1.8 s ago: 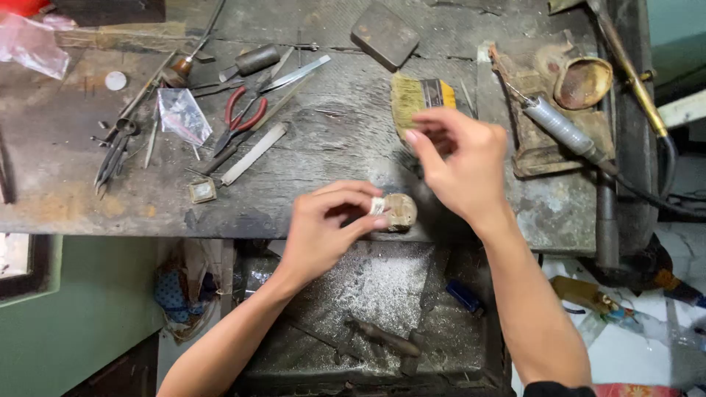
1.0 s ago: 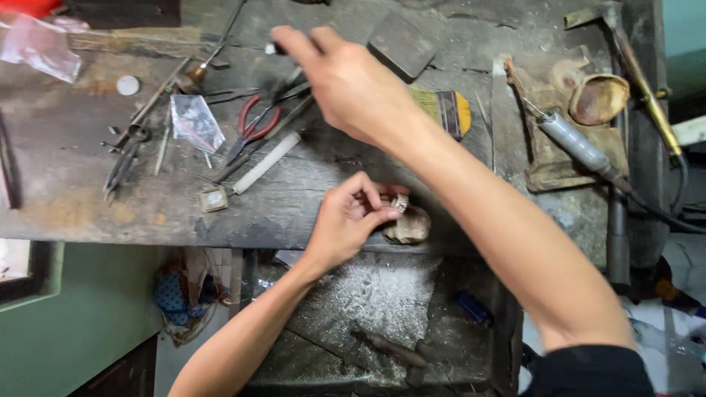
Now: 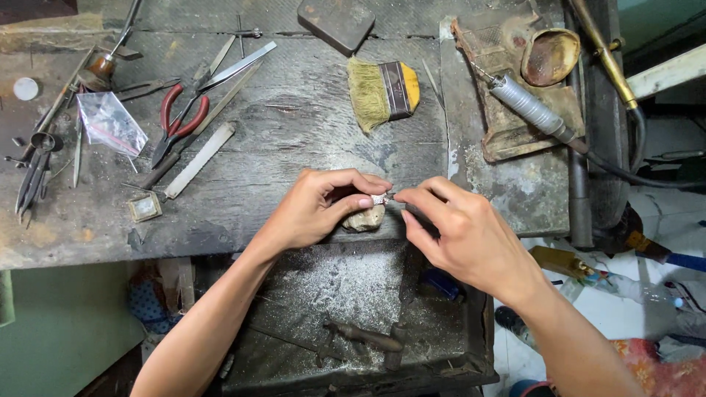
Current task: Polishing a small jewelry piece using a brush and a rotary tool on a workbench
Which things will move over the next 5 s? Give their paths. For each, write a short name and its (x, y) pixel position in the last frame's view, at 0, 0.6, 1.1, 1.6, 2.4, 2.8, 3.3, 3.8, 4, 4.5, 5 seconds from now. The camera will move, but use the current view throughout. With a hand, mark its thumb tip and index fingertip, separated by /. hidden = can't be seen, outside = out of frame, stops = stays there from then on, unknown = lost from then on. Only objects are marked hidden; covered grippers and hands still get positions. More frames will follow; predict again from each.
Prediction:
pointed hand tool with dark cylindrical handle: (402, 200) hidden hidden hidden (420, 219) (415, 220) hidden hidden hidden hidden hidden
left hand: (372, 201)/(382, 195) (375, 203)/(378, 200) (374, 203)/(375, 203) (373, 203)/(379, 199) (384, 211)/(382, 197) (379, 202)/(384, 193) stops

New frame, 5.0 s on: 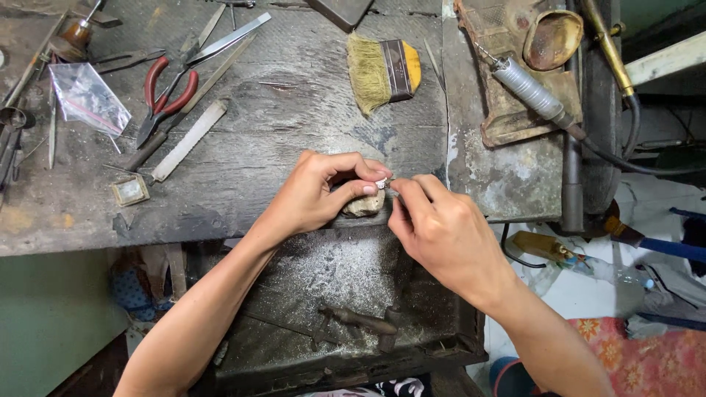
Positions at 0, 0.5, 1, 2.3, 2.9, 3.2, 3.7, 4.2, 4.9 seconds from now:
silver ring: (381, 183) (370, 169) (369, 170) (358, 170) (310, 149) stops
pointed hand tool with dark cylindrical handle: hidden (410, 167) (412, 177) (417, 170) (268, 95) stops
ribbed silver rotary tool handpiece: (532, 90) (532, 90) (532, 90) (532, 90) (532, 90) (551, 87) (422, 237) (375, 246) (388, 251)
T-shaped metal chuck key: (237, 3) (237, 3) (237, 3) (237, 3) (237, 3) (237, 3) (237, 3) (288, 48) (384, 133)
rotary bit with brown tip: (483, 52) (483, 52) (483, 52) (483, 52) (483, 52) (502, 38) (354, 227) hidden hidden
left hand: (376, 188)/(375, 187) (369, 181)/(371, 153) (371, 182)/(371, 151) (367, 183)/(359, 140) (294, 272)/(284, 276) (339, 294)/(347, 259) (371, 249)/(366, 235) (356, 242)/(346, 248) (347, 242)/(344, 254)
right hand: (397, 200)/(396, 189) (391, 177)/(392, 163) (381, 175)/(386, 164) (400, 166)/(388, 141) (521, 88)/(566, 43) (534, 96)/(562, 93) (423, 251)/(430, 223) (255, 12)/outside (343, 139)/(352, 134)

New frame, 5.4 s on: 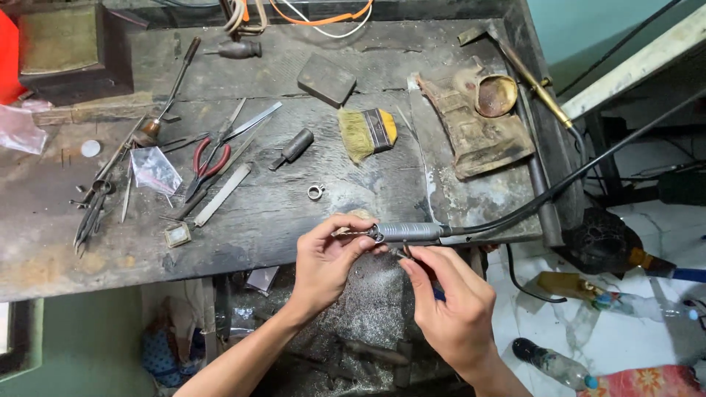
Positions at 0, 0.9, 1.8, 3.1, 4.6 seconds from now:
ribbed silver rotary tool handpiece: (409, 233) (389, 227) (376, 216) (417, 213) (421, 212)
T-shaped metal chuck key: (405, 253) (363, 240) (359, 224) (416, 204) (420, 204)
rotary bit with brown tip: (350, 233) hidden (332, 226) hidden hidden
left hand: (371, 242)/(370, 228) (353, 241)/(353, 243) (337, 222)/(341, 226) (253, 135)/(249, 138) (220, 142)/(222, 134)
right hand: (408, 263)/(411, 253) (371, 240)/(375, 254) (371, 238)/(349, 234) (399, 207)/(394, 197) (398, 206)/(399, 192)

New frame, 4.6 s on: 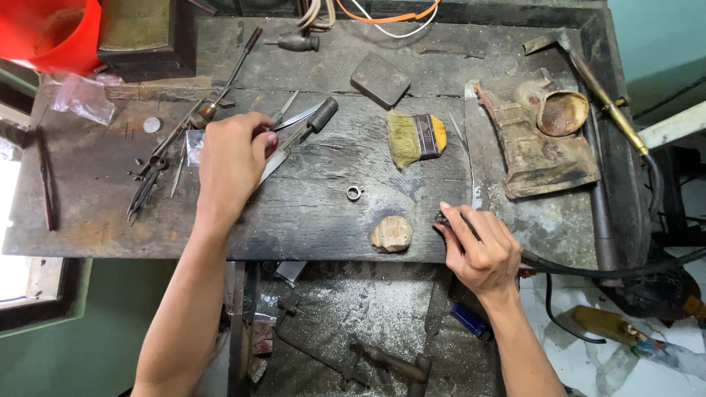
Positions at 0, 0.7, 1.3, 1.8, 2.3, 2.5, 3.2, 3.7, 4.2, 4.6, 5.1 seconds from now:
ribbed silver rotary tool handpiece: (469, 234) (473, 232) (478, 233) (447, 232) (461, 237) (455, 237) (457, 246) (460, 244) (458, 245) (453, 242) (446, 241)
T-shaped metal chuck key: (466, 223) (469, 222) (455, 223) (442, 223) (446, 242) (439, 244) (437, 256) (425, 244) (423, 240) (427, 251) (428, 243)
thin steel burr bit: hidden hidden hidden (403, 228) (413, 232) (412, 235) (410, 241) (408, 237) (407, 234) (404, 233) (403, 230)
left hand: (270, 135)/(273, 127) (330, 148)/(338, 142) (337, 150)/(348, 140) (392, 225)/(394, 224) (402, 231)/(400, 232) (401, 233)/(398, 232) (402, 237)/(398, 233) (407, 240)/(406, 235) (403, 238)/(406, 232) (399, 233)/(404, 233) (400, 231)/(402, 230)
right hand: (440, 221)/(443, 206) (440, 221)/(445, 204) (443, 225)/(452, 201) (426, 229)/(417, 223) (456, 252)/(454, 241) (448, 251)/(445, 239) (466, 267)/(442, 235) (438, 265)/(427, 245) (433, 267)/(421, 245) (449, 256)/(432, 232) (445, 259)/(430, 237)

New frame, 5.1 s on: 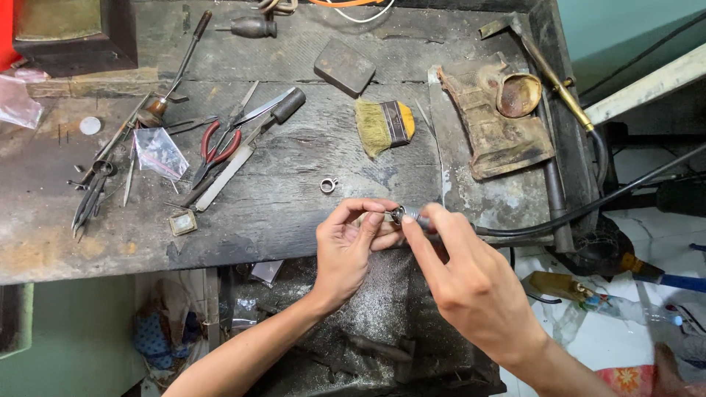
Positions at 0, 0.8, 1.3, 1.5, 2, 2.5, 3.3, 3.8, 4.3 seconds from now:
ribbed silver rotary tool handpiece: (426, 222) (433, 218) (423, 216) (425, 215) (428, 218) (429, 216) (414, 218) (425, 215) (409, 211)
T-shaped metal chuck key: (411, 224) (411, 212) hidden hidden hidden (401, 211) (399, 215) (400, 210) (401, 206)
right hand: (429, 239)/(412, 218) (419, 246)/(404, 215) (417, 237)/(406, 213) (407, 232)/(404, 216) (408, 236)/(405, 207) (408, 243)/(397, 217) (406, 235)/(402, 217) (394, 235)/(375, 214) (408, 224)/(390, 221)

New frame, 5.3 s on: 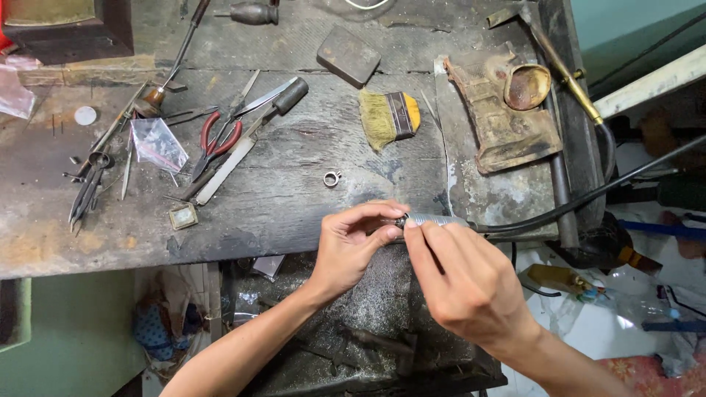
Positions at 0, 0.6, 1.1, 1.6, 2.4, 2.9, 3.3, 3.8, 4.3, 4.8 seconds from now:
ribbed silver rotary tool handpiece: (435, 222) (432, 220) (427, 218) (429, 219) (440, 211) (460, 221) (570, 263) (686, 325) (657, 276) (646, 248)
T-shaped metal chuck key: hidden (399, 223) (405, 236) (404, 233) hidden hidden hidden hidden (703, 289) (684, 266)
left hand: (399, 233)/(400, 217) (390, 226)/(386, 222) (390, 224)/(384, 221) (394, 230)/(387, 227) (399, 217)/(393, 216) (428, 241)/(416, 228) (549, 290)/(552, 255) outside/(696, 340) (643, 267)/(638, 254) (652, 255)/(637, 240)
right hand: (414, 243)/(413, 227) (407, 250)/(399, 232) (400, 258)/(404, 238) (410, 248)/(412, 236) (421, 236)/(424, 225) (478, 245)/(461, 227) (595, 271)/(608, 267) outside (693, 296)/(705, 284) (691, 286)/outside

